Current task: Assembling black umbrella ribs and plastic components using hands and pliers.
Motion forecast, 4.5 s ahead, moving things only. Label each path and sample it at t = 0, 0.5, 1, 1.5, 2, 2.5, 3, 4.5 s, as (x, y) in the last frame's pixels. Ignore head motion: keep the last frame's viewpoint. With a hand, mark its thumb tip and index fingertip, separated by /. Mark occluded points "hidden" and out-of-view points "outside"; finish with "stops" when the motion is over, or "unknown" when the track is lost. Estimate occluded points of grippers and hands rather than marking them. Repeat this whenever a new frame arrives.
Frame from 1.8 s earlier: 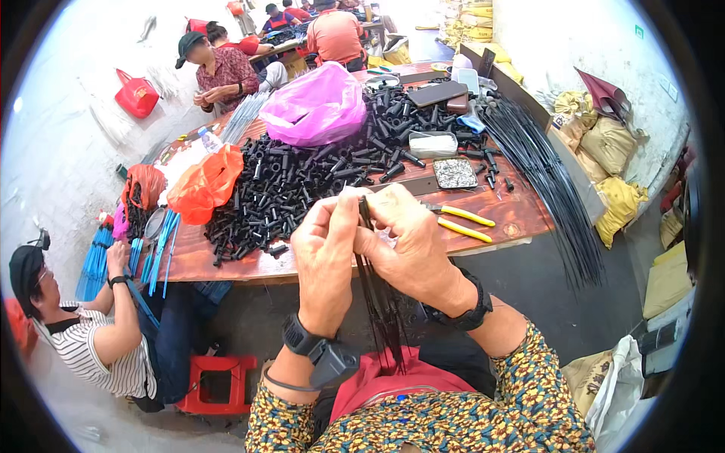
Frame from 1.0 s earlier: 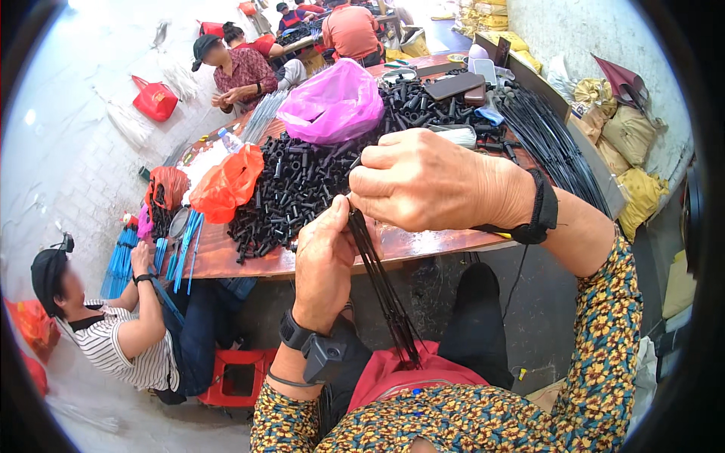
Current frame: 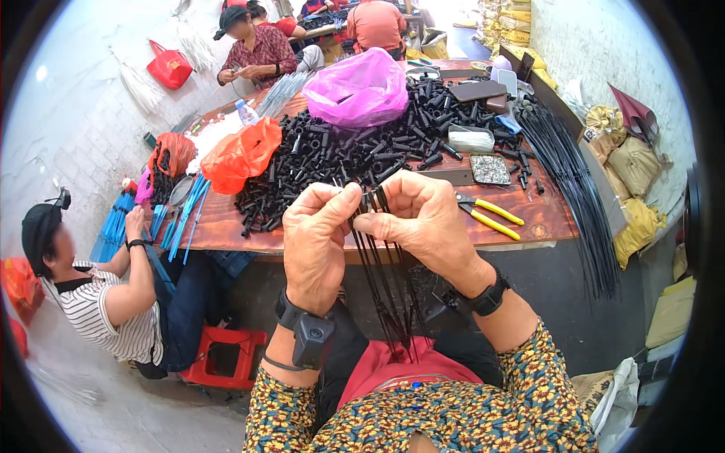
bundle of black umbrella ribs: (386, 277) (394, 268) (402, 266) (427, 242) (443, 235) (453, 235) (431, 261) (408, 271)
small black plastic notch cap: hidden hidden hidden hidden (382, 208) (380, 208) (361, 183) (375, 176)
left hand: (348, 191)/(342, 194) (361, 199)/(368, 186) (367, 183)/(371, 179) (347, 252)/(347, 245) (394, 210)/(384, 203) (395, 201)/(391, 192) (348, 185)/(352, 154) (363, 166)/(364, 159)
right hand: (364, 215)/(372, 210) (372, 212)/(371, 218) (379, 200)/(390, 219) (436, 168)/(425, 173) (455, 169)/(442, 171) (456, 173)/(448, 182) (428, 200)/(415, 206) (383, 205)/(391, 220)

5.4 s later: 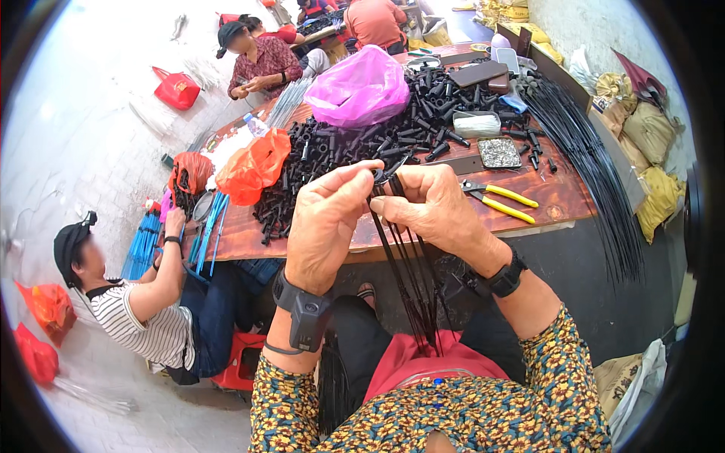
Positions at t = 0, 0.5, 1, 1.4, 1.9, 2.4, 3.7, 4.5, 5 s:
bundle of black umbrella ribs: (409, 270) (410, 267) (412, 266) (415, 272) (414, 278) (406, 267) (381, 245) (399, 286) (403, 290)
small black plastic notch cap: (378, 177) (371, 178) (374, 176) (372, 192) (371, 203) (378, 177) (342, 164) (372, 245) (384, 248)
left hand: (364, 176)/(375, 163) (368, 188)/(376, 166) (371, 184)/(378, 162) (361, 200)/(387, 178) (366, 217)/(387, 194) (357, 200)/(361, 188) (352, 176)/(352, 158) (347, 250)/(388, 253) (364, 247)/(394, 249)
right hand: (378, 204)/(389, 207) (392, 188)/(389, 196) (387, 187)/(392, 206) (386, 197)/(398, 219) (386, 215)/(393, 233) (377, 199)/(400, 206) (382, 279)/(365, 244) (413, 274)/(403, 250) (407, 252)/(408, 240)

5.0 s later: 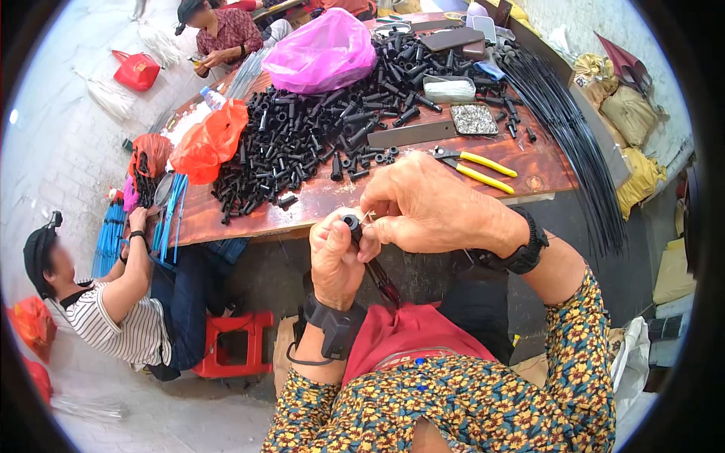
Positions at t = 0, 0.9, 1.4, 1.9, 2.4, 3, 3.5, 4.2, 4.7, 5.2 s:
bundle of black umbrella ribs: (375, 270) (359, 292) (362, 312) (343, 311) (342, 312) hidden hidden (359, 298) (348, 294) (346, 296)
small black plastic notch cap: (351, 223) (329, 269) (334, 271) (313, 278) (320, 278) (321, 290) (326, 287) (338, 269) (327, 255) (320, 254)
yellow-handled pliers: (475, 166) (468, 169) (474, 173) (374, 259) (378, 250) (389, 263) (396, 278) (411, 278) (394, 253) (384, 249)
left hand: (328, 223)/(363, 223) (321, 275)/(349, 268) (316, 277)/(349, 267) (278, 270)/(335, 245) (290, 273)/(343, 245) (356, 301)/(349, 256) (358, 304)/(358, 263) (369, 288)/(371, 254) (288, 229)/(358, 231) (278, 233)/(348, 225)
right hand: (377, 227)/(378, 212) (468, 184)/(483, 162) (469, 181)/(462, 179) (402, 259)/(369, 227) (399, 237)/(372, 218) (410, 270)/(390, 241) (419, 302)/(403, 276) (446, 316)/(423, 293) (421, 283)/(398, 247) (409, 265)/(381, 213)

